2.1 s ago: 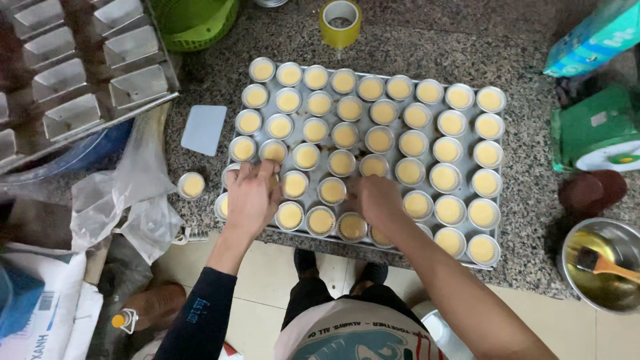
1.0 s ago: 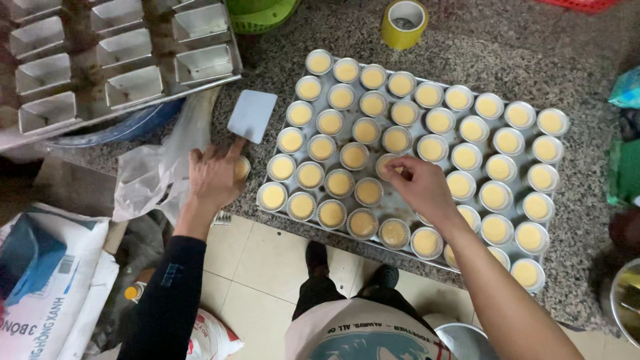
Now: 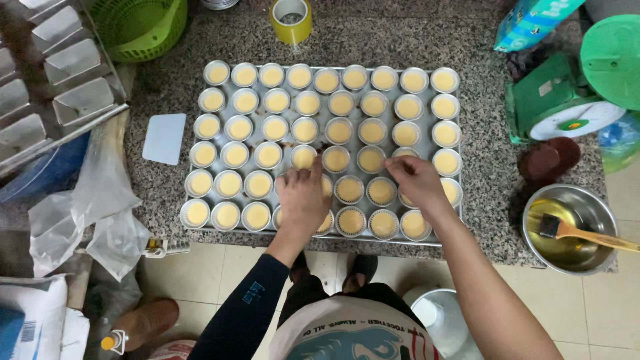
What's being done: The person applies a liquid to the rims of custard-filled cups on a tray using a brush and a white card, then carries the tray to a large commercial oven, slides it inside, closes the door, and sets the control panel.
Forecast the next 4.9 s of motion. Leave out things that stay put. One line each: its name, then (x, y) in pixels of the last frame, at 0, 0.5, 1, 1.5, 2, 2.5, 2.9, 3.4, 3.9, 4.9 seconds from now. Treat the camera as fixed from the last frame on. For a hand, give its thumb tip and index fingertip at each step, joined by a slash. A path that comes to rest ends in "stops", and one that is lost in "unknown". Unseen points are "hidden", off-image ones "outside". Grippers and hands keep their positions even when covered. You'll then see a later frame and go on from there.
steel bowl of oil: (569, 230) (569, 230) (547, 227) (535, 224) (441, 130) (331, 105) (300, 101) (277, 99) (265, 99) (296, 79)
wooden-handled pastry brush: (580, 234) (580, 234) (558, 230) (548, 233) (462, 137) (354, 109) (322, 107) (299, 105) (285, 104) (315, 90)
white plastic scraper card: (164, 138) (164, 138) (164, 138) (164, 138) (164, 138) (177, 141) (167, 144) (190, 67) (211, 57) (207, 54)
left hand: (330, 198)/(316, 154) (363, 176)/(358, 150) (517, 225)/(507, 217) (499, 206)/(492, 198) (271, 132)/(259, 132) (189, 151)/(148, 151) (174, 154)/(156, 142) (181, 85)/(174, 68) (203, 75)/(202, 72) (208, 64)/(202, 62)
right hand: (391, 165)/(386, 166) (453, 169)/(447, 170) (619, 249)/(603, 255) (595, 228)/(563, 220) (489, 123)/(463, 128) (356, 99)/(345, 102) (323, 97)/(317, 103) (298, 91)/(294, 97) (283, 95)/(279, 100) (313, 78)/(311, 84)

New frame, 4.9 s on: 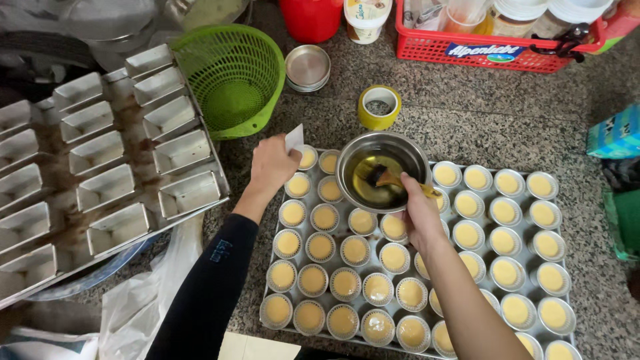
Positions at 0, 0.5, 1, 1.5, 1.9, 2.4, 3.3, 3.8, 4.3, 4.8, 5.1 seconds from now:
steel bowl of oil: (382, 172) (383, 172) (384, 178) (386, 185) (378, 192) (377, 194) (368, 213) (367, 227) (359, 251) (332, 266) (322, 269)
wooden-handled pastry brush: (397, 181) (397, 182) (398, 188) (400, 195) (394, 200) (393, 202) (386, 221) (384, 233) (377, 255) (353, 266) (341, 268)
white plastic scraper card: (294, 140) (300, 153) (299, 181) (281, 174) (283, 202) (283, 231) (263, 266) (276, 284) (324, 258) (308, 311) (264, 329)
left hand: (296, 151)/(287, 146) (291, 158)/(296, 154) (287, 188)/(293, 180) (281, 189)/(273, 186) (282, 213)/(277, 208) (265, 241)/(270, 232) (264, 283)/(255, 267) (271, 291)/(274, 281) (325, 279)/(321, 262) (312, 340)/(307, 314) (268, 355)/(257, 331)
right hand: (404, 175)/(395, 177) (407, 177)/(397, 178) (406, 181)/(396, 183) (409, 190)/(400, 187) (402, 195)/(394, 192) (400, 194)/(391, 196) (395, 216)/(387, 214) (393, 227)/(384, 225) (384, 252)/(377, 243) (356, 262)/(353, 246) (345, 267)/(345, 250)

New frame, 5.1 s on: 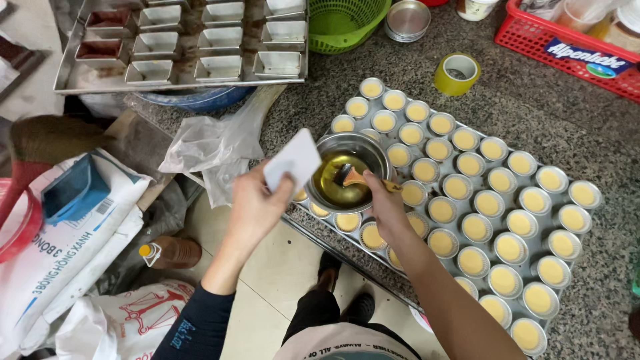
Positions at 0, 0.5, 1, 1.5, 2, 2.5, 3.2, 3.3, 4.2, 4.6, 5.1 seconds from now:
steel bowl of oil: (347, 173) (378, 170) (392, 170) (405, 172) (424, 169) (433, 165) (447, 164) (448, 164) (450, 161) (436, 150) (428, 142)
wooden-handled pastry brush: (362, 179) (392, 179) (405, 181) (419, 183) (437, 180) (446, 176) (457, 177) (458, 177) (462, 172) (447, 162) (439, 153)
white plastic scraper card: (293, 163) (292, 181) (303, 199) (316, 197) (331, 168) (336, 155) (354, 128) (361, 121) (435, 111) (441, 103) (400, 97)
left hand: (290, 176)/(287, 163) (289, 192)/(281, 187) (295, 205)/(302, 198) (316, 206)/(308, 197) (329, 177)/(324, 167) (332, 161)/(339, 157) (351, 137)/(347, 131) (358, 130)/(355, 123) (419, 120)/(418, 115) (425, 117)/(423, 111) (392, 106)/(394, 101)
right hand: (367, 175)/(372, 170) (399, 177)/(398, 175) (414, 176)/(407, 177) (428, 179)/(421, 178) (448, 179)/(440, 178) (458, 175)/(450, 173) (470, 175)/(460, 173) (472, 175)/(462, 173) (473, 169)/(466, 166) (456, 157)/(457, 153) (449, 147)/(439, 149)

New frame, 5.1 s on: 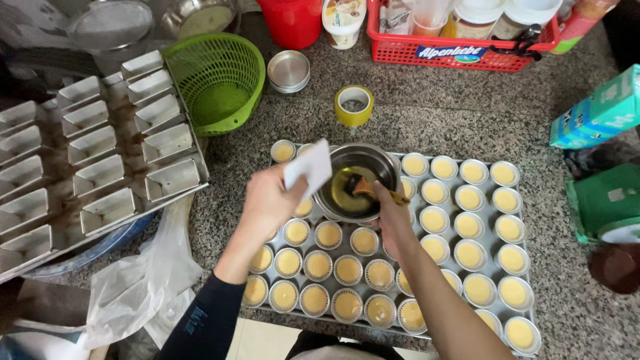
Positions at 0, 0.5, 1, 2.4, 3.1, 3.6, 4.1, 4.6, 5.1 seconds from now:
steel bowl of oil: (357, 183) (385, 184) (390, 183) (423, 197) (428, 202) (419, 203) (420, 211) (412, 223) (394, 216)
wooden-handled pastry brush: (372, 190) (399, 194) (404, 194) (435, 212) (439, 218) (431, 218) (432, 225) (426, 236) (408, 228)
white plastic scraper card: (309, 169) (301, 167) (305, 157) (336, 148) (357, 142) (336, 167) (348, 172) (398, 198) (361, 218)
left hand: (305, 182)/(306, 174) (298, 177)/(294, 173) (294, 163)/(299, 157) (329, 149)/(332, 147) (356, 151)/(349, 146) (333, 173)/(329, 167) (335, 174)/(341, 165) (394, 207)/(393, 196) (352, 228)/(357, 211)
right hand: (377, 183)/(370, 184) (406, 189)/(399, 188) (411, 189)/(404, 188) (445, 209)/(437, 207) (449, 214)/(440, 215) (441, 213)/(434, 214) (442, 222)/(432, 220) (433, 233)/(438, 219) (415, 226)/(416, 214)

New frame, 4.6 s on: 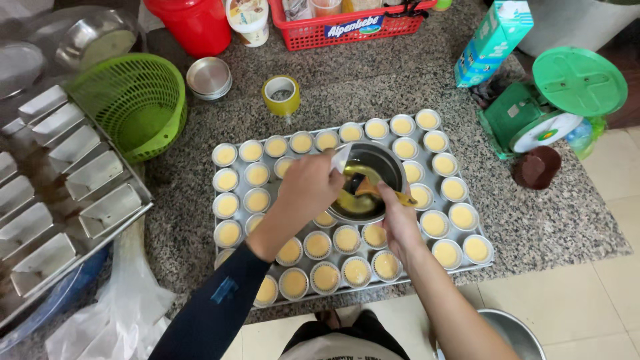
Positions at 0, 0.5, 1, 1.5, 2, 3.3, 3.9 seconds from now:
steel bowl of oil: (362, 182) (346, 182) (365, 178) (376, 180) (371, 187) (369, 212) (377, 222)
wooden-handled pastry brush: (377, 190) (361, 188) (381, 186) (391, 190) (385, 195) (385, 217) (393, 229)
white plastic scraper card: (340, 160) (312, 187) (278, 177) (290, 190) (288, 219) (290, 272) (290, 282)
left hand: (339, 169)/(335, 160) (305, 198)/(306, 182) (278, 185)/(272, 174) (280, 194)/(282, 184) (278, 224)/(281, 213) (275, 284)/(280, 271) (290, 295)/(287, 279)
right hand: (381, 184)/(383, 172) (365, 183)/(365, 174) (385, 180)/(380, 180) (395, 181)/(388, 182) (394, 190)/(387, 190) (391, 211)/(386, 207) (398, 222)/(389, 221)

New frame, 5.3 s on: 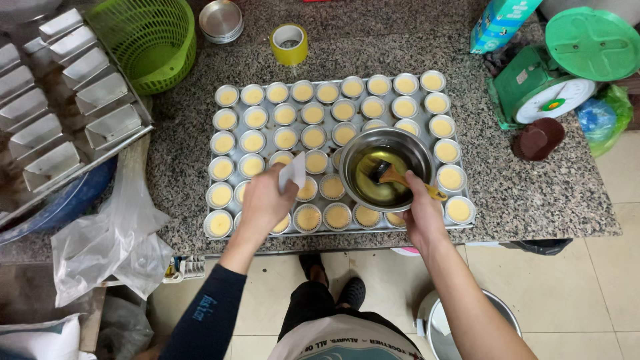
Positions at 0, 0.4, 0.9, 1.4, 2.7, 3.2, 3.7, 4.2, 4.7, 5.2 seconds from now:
steel bowl of oil: (386, 169) (381, 166) (366, 162) (359, 148) (400, 137) (400, 132) (396, 127) (398, 125) (411, 131) (412, 133)
wooden-handled pastry brush: (400, 179) (395, 176) (381, 170) (375, 157) (413, 148) (411, 144) (407, 138) (408, 136) (421, 143) (422, 145)
white plastic scraper card: (293, 172) (296, 149) (339, 127) (326, 133) (315, 132) (306, 107) (312, 97) (322, 67) (326, 74) (345, 83)
left hand: (291, 184)/(288, 170) (293, 158)/(288, 145) (336, 143)/(338, 126) (320, 141)/(321, 131) (301, 132)/(306, 127) (303, 114)/(302, 106) (302, 99)/(302, 95) (309, 69)/(312, 63) (320, 80)/(319, 74) (342, 91)/(340, 82)
right hand: (410, 174)/(401, 172) (403, 170)/(396, 165) (385, 162)/(388, 154) (380, 152)/(382, 144) (422, 143)/(413, 145) (421, 137)/(412, 139) (417, 132)/(408, 133) (420, 131)/(411, 135) (431, 138)/(423, 138) (434, 140)/(425, 141)

